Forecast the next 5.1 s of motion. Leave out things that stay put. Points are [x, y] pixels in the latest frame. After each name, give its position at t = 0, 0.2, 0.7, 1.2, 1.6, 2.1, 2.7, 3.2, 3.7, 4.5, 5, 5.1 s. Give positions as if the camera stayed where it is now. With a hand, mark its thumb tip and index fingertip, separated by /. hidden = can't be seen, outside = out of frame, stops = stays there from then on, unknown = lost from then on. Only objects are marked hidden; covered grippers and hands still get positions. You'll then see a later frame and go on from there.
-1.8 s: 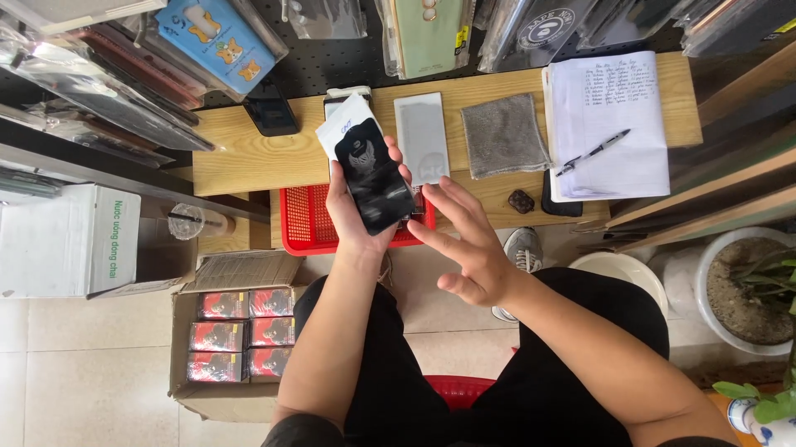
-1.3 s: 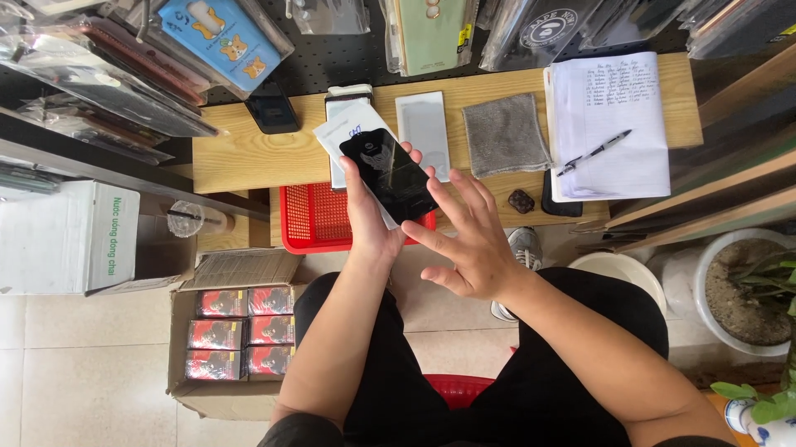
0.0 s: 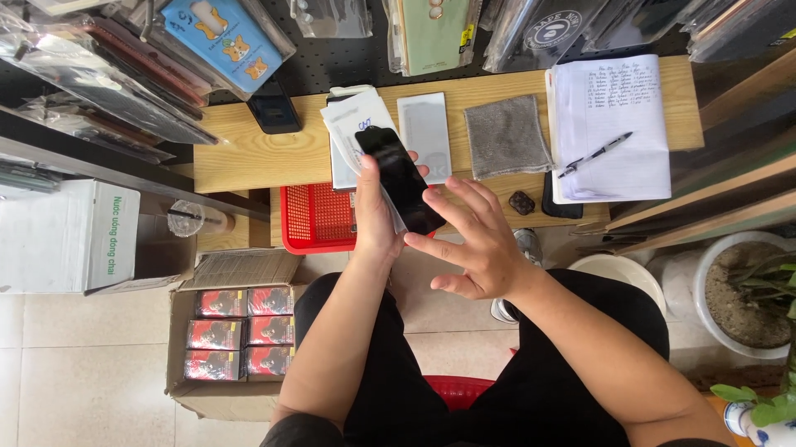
black glass screen protector: [402, 181] [422, 190] [456, 208] [472, 205] [520, 187] [521, 188] [489, 211] [524, 184] [505, 199] [529, 158] [512, 169] [501, 173]
white sleeve marked XR-11: [357, 134] [389, 151] [437, 164] [458, 179] [430, 167] [449, 168] [443, 217] [441, 234] [453, 227] [450, 241] stops
left hand: [362, 155]/[393, 147] [412, 157]/[399, 138] [483, 226]/[432, 138] [499, 244]/[459, 148] [424, 167]/[448, 169] [447, 181]/[448, 196] [437, 173]/[441, 183] [450, 189]/[450, 188] [460, 203]/[457, 192] [460, 200]/[458, 197] [462, 202]/[467, 194] [464, 202]/[466, 196]
right hand: [431, 290]/[404, 243] [444, 269]/[416, 222] [480, 227]/[453, 175] [484, 183]/[483, 133] [567, 143]/[511, 117] [566, 147]/[518, 116] [492, 188]/[469, 145] [571, 137]/[528, 113] [525, 150]/[503, 125] [591, 125]/[573, 115] [554, 135]/[572, 124] [543, 140]/[563, 126]

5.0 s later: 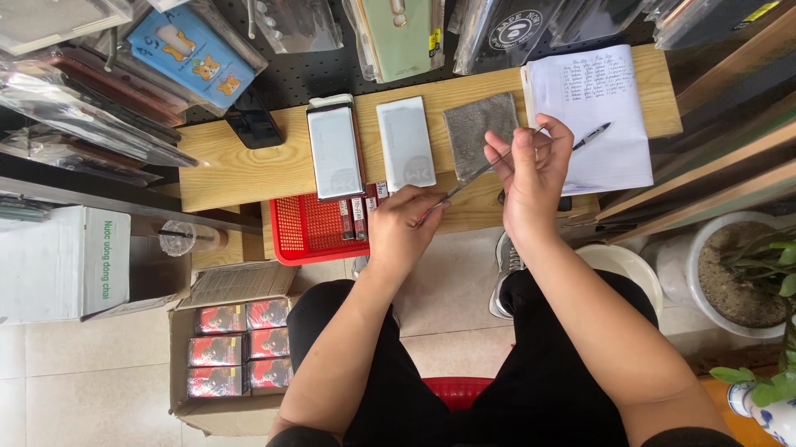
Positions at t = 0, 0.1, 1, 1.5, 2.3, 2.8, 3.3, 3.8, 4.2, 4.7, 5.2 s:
white sleeve marked XR-11: [432, 239] [430, 239] [419, 237] [430, 227] [424, 231] [413, 237] [380, 225] [430, 206] [452, 214] [360, 176] [327, 156]
left hand: [443, 204]/[446, 196] [445, 204]/[446, 198] [431, 184]/[428, 189] [445, 204]/[440, 194] [446, 205]/[440, 198] [441, 202]/[434, 197] [348, 155]/[367, 166] [417, 179]/[424, 194] [441, 191]/[436, 201] [355, 153]/[354, 155] [315, 149]/[305, 147]
right hand: [525, 132]/[543, 119] [514, 138]/[534, 122] [433, 210]/[430, 182] [447, 199]/[446, 174] [449, 190]/[449, 179] [440, 198]/[434, 190] [391, 271]/[393, 274] [426, 196]/[420, 199] [475, 149]/[475, 187] [469, 150]/[469, 170] [455, 180]/[455, 175]

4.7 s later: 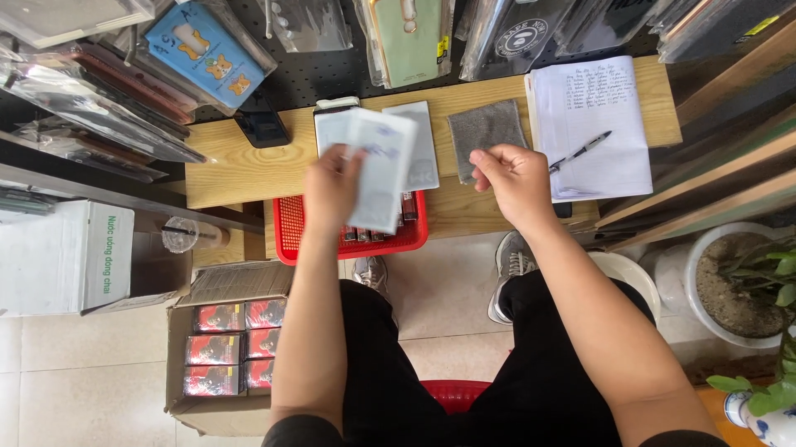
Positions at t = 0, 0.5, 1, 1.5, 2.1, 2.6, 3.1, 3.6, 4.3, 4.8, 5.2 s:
white sleeve marked XR-11: [376, 170] [337, 154] [341, 164] stops
plain white sleeve: [417, 144] [417, 144] [417, 144] [406, 155] [437, 199] [400, 282] [418, 290] [428, 289] [428, 284] [432, 286] [526, 339]
black glass screen protector: hidden hidden hidden hidden hidden hidden hidden hidden [401, 169] [398, 162] [491, 218]
left hand: [362, 153]/[361, 156] [322, 149]/[311, 147] [383, 160]/[382, 169] [404, 186]/[408, 198] [415, 216]/[419, 221] [362, 218]/[441, 211] [386, 218]/[459, 224] [401, 216]/[461, 220] [358, 205]/[452, 214] [369, 206]/[444, 215] [451, 256]/[516, 291]
right hand: [474, 153]/[474, 172] [460, 182]/[460, 178] [461, 165]/[466, 179] [453, 197]/[455, 193] [441, 219]/[440, 233] [418, 271]/[420, 292] [420, 273]/[422, 280] [413, 285]/[416, 284] [422, 285]/[418, 283] [429, 277]/[425, 274] [534, 218]/[473, 184]

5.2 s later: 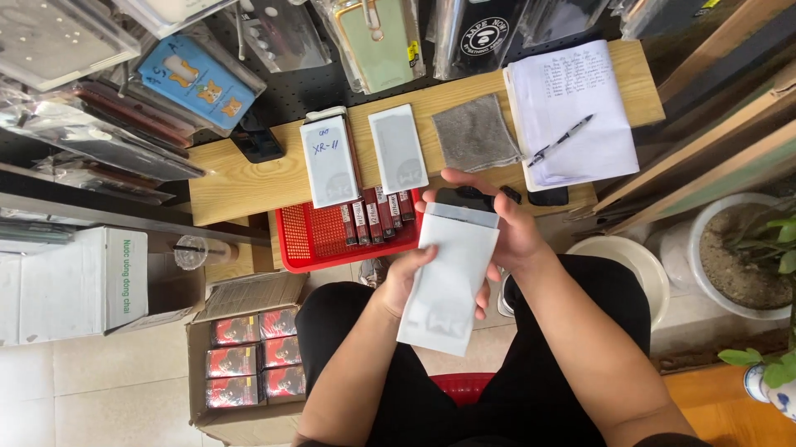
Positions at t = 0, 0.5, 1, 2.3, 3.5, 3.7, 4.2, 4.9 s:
plain white sleeve: [448, 279] [462, 289] [466, 291] [427, 250] [407, 245] [418, 248] [373, 222] [425, 250]
black glass screen protector: [464, 200] [491, 190] [513, 171] [434, 247] [413, 241] [424, 245] [381, 216] [430, 246]
left hand: [428, 238]/[494, 267] [449, 256]/[517, 273] [452, 255]/[507, 260] [402, 210]/[454, 207] [375, 207]/[418, 199] [396, 209]/[438, 206] [333, 184]/[400, 176] [403, 212]/[448, 206]
right hand: [502, 195]/[445, 170] [546, 153]/[491, 139] [576, 113]/[525, 107] [453, 236]/[436, 182] [427, 256]/[397, 218] [445, 231]/[425, 184] [393, 317]/[362, 278] [446, 231]/[427, 181]

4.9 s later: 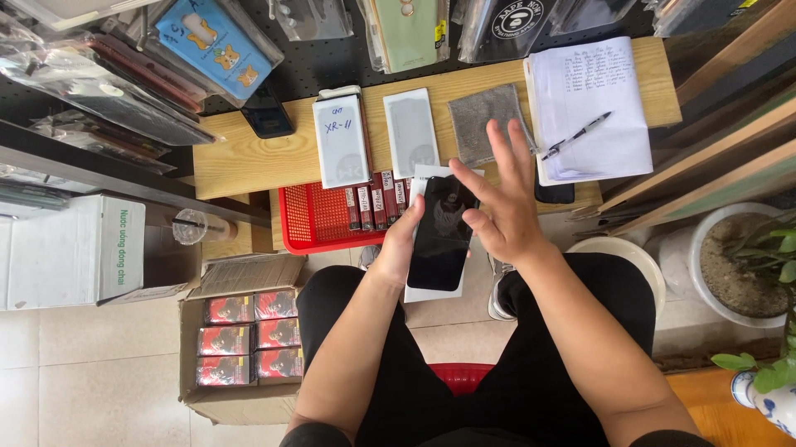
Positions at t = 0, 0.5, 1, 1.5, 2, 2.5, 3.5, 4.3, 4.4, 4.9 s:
plain white sleeve: [438, 236] [395, 207] [395, 206] [415, 221] [438, 249] [431, 228] [401, 205] [386, 206] [385, 209] [377, 211]
black glass screen protector: [443, 232] [402, 202] [402, 202] [420, 213] [447, 239] [434, 223] [393, 198] [385, 185] [383, 187] [373, 186]
left hand: [419, 195]/[464, 193] [362, 171]/[416, 167] [355, 161]/[423, 160] [382, 169]/[444, 170] [431, 192]/[461, 194] [419, 189]/[449, 185] [362, 170]/[414, 160] [342, 164]/[379, 145] [335, 164]/[377, 146] [325, 169]/[347, 138]
right hand: [466, 216]/[449, 164] [410, 306]/[379, 262] [408, 308]/[376, 270] [420, 272]/[391, 233] [453, 229]/[433, 179] [461, 211]/[449, 161] [446, 254]/[413, 207] [426, 279]/[398, 233] [433, 273]/[406, 227] [444, 258]/[420, 211]

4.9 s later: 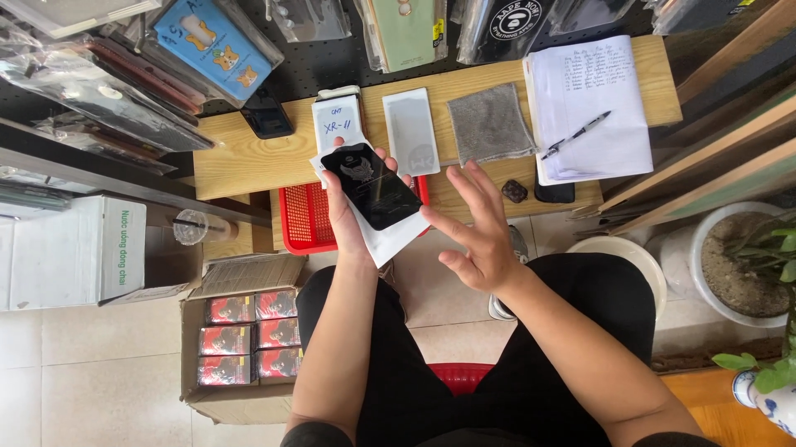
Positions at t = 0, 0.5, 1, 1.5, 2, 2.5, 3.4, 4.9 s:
plain white sleeve: [376, 211] [380, 214] [413, 225] [433, 218] [415, 217] [436, 230] [442, 235] [426, 214]
black glass screen protector: [372, 186] [386, 189] [417, 210] [448, 232] [474, 209] [486, 216] [476, 214] [486, 219]
left hand: [324, 170]/[346, 138] [356, 165]/[363, 141] [411, 183]/[418, 151] [471, 230]/[444, 164] [418, 197]/[421, 178] [447, 204]/[459, 195] [446, 189]/[457, 200] [437, 196]/[434, 199]
right hand: [442, 258]/[419, 211] [435, 288]/[405, 242] [452, 252]/[419, 215] [450, 206]/[451, 159] [497, 168]/[466, 143] [528, 173]/[471, 150] [510, 176]/[466, 151] [521, 180]/[470, 153]

